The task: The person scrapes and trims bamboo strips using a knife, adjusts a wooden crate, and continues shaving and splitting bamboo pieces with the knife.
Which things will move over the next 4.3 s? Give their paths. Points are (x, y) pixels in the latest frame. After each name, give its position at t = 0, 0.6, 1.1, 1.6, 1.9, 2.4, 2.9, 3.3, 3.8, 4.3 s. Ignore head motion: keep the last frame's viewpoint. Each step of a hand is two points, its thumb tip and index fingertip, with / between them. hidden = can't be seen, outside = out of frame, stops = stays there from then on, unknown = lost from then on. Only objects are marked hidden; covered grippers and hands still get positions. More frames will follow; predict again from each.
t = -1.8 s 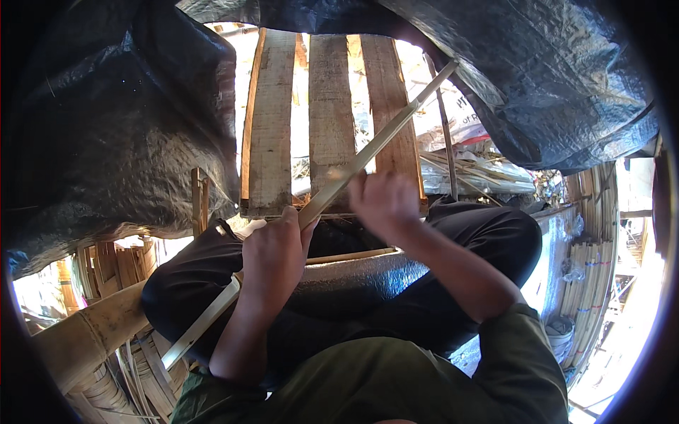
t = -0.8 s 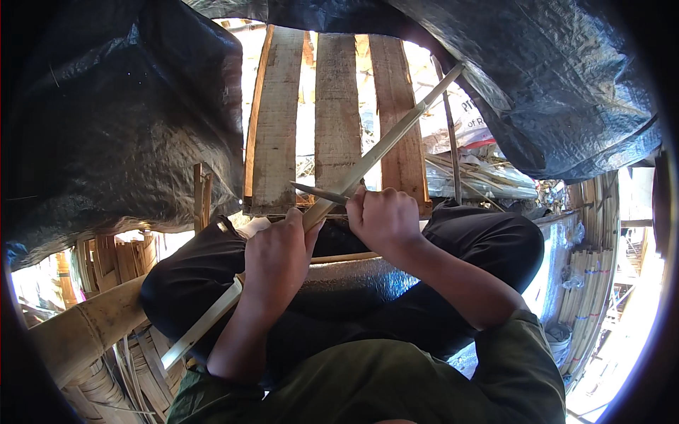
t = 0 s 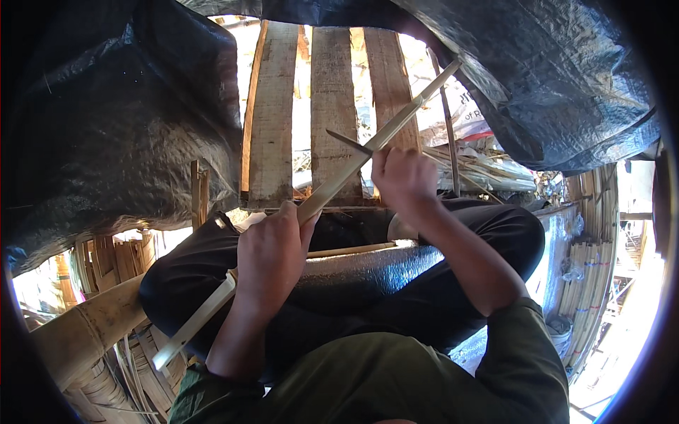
knife with pink handle: (369, 152) (374, 150) (356, 182) (385, 142) (390, 142) (362, 171) (377, 158) (390, 143) (369, 164) (373, 164)
right hand: (372, 164)/(386, 181) (379, 157)/(392, 177) (383, 161)/(394, 180) (384, 157)/(399, 173) (388, 152)/(404, 162) (380, 157)/(395, 177) (388, 157)/(400, 169) (393, 145)/(404, 166) (388, 155)/(400, 174) (392, 154)/(403, 167)

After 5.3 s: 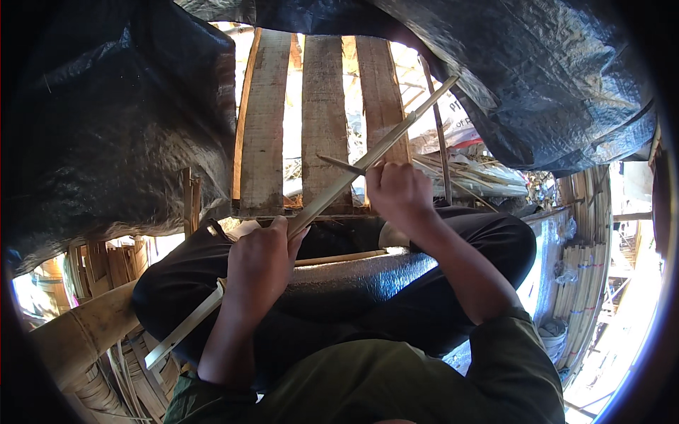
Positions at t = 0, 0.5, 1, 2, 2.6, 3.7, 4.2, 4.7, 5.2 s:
knife with pink handle: (362, 172) (400, 134) (376, 156) (362, 175) (350, 194) (371, 166) (403, 138) (376, 160) (346, 193)
right hand: (383, 158)/(395, 176) (407, 140)/(413, 160) (398, 144)/(407, 161) (380, 164)/(392, 181) (387, 179)/(390, 176) (388, 171)/(395, 175) (405, 145)/(413, 160) (389, 167)/(397, 171) (376, 179)/(386, 190)

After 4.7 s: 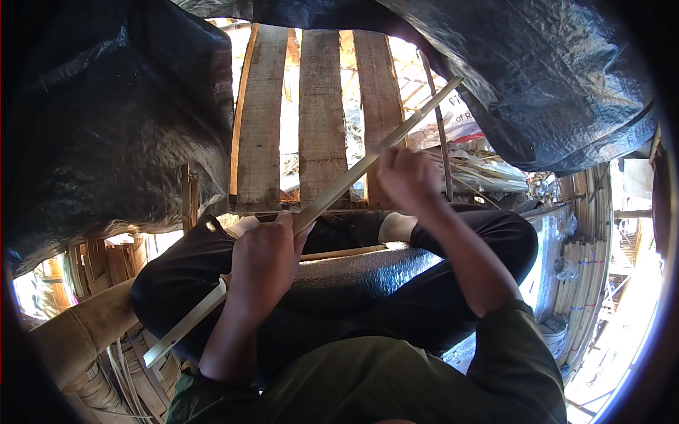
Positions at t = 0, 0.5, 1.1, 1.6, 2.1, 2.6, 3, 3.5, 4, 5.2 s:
long bamboo strip: (310, 213) (310, 216) (304, 215) (294, 219) (297, 204) (274, 193) (271, 190) (272, 193) (271, 196) (266, 199)
knife with pink handle: (376, 155) (346, 188) (369, 169) (362, 155) (335, 159) (306, 144) (313, 130) (287, 187) (290, 190) (312, 157)
left hand: (305, 230)/(285, 235) (306, 228)/(288, 233) (304, 230)/(284, 235) (259, 216)/(224, 194) (278, 192)/(267, 175) (273, 209)/(261, 208) (273, 201)/(260, 200) (260, 194)/(262, 204) (257, 193)/(261, 203) (252, 194)/(254, 213)
right hand: (389, 162)/(397, 166) (376, 174)/(386, 186) (354, 168)/(386, 199) (348, 165)/(359, 187) (321, 172)/(339, 193) (298, 163)/(315, 177) (309, 141)/(329, 153) (293, 195)/(303, 194) (296, 194)/(310, 193) (321, 170)/(327, 163)

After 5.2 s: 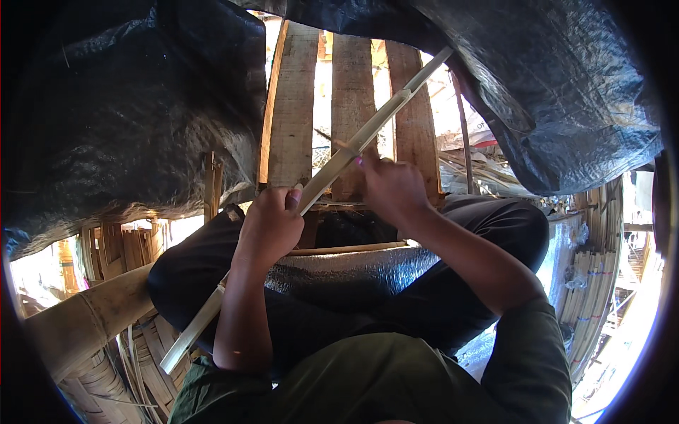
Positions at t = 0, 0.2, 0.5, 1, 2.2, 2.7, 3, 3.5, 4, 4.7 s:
long bamboo strip: (309, 195) (309, 195) (311, 195) (313, 196) (320, 199) (325, 200) (326, 205) (325, 195) (331, 194) (338, 198)
knife with pink handle: (355, 155) (360, 148) (363, 150) (356, 171) (367, 169) (397, 145) (392, 139) (370, 164) (357, 182) (364, 173)
left hand: (295, 189)/(294, 208) (296, 189)/(296, 207) (299, 189)/(298, 210) (302, 189)/(299, 212) (307, 190)/(305, 214) (312, 204)/(299, 221) (329, 220)/(316, 211) (329, 202)/(313, 212) (332, 204)/(316, 213) (336, 210)/(319, 212)
right hand: (364, 169)/(370, 162) (365, 169)/(369, 157) (365, 169)/(372, 159) (369, 174)/(380, 177) (379, 171)/(388, 169) (382, 153)/(403, 163) (380, 147)/(394, 169) (368, 158)/(383, 180) (383, 161)/(390, 173) (377, 164)/(394, 183)

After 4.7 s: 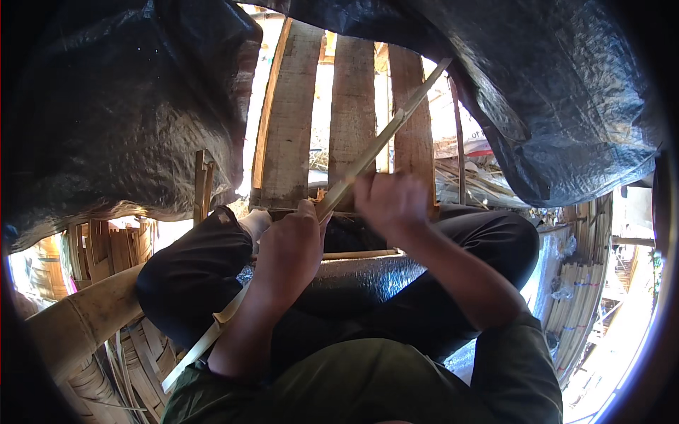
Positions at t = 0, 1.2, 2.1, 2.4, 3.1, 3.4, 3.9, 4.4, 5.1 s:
knife with pink handle: (353, 181) (361, 171) (357, 180) (357, 178) (347, 201) (346, 200) (371, 166) (362, 180) (363, 180)
right hand: (367, 172)/(383, 192) (373, 171)/(386, 194) (368, 179)/(383, 201) (368, 175)/(382, 197) (367, 185)/(383, 206) (370, 178)/(385, 202) (381, 167)/(393, 190) (376, 172)/(389, 196) (380, 173)/(392, 196)

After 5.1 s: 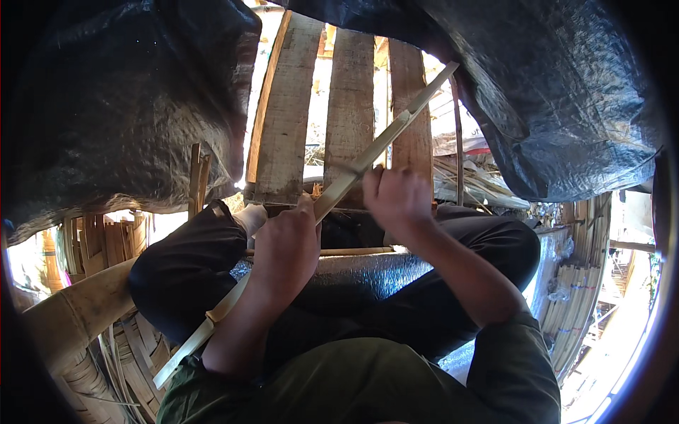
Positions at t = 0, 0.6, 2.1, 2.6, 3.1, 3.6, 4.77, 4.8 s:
long bamboo strip: (321, 207) (320, 207) (326, 206) (326, 200) (329, 201) (336, 205) stops
knife with pink handle: (359, 174) (362, 170) (363, 176) (373, 151) (354, 176) (357, 181) (361, 189) (361, 188)
left hand: (316, 219)/(304, 207) (312, 220)/(300, 203) (324, 215)/(307, 223) (321, 209)/(308, 220) (331, 209)/(317, 217) (335, 216)/(320, 224) stops
right hand: (376, 167)/(388, 190) (386, 155)/(394, 177) (374, 172)/(391, 189) (386, 154)/(393, 173) (363, 173)/(378, 191) (375, 173)/(389, 181) (381, 176)/(394, 193) (382, 174)/(395, 191)

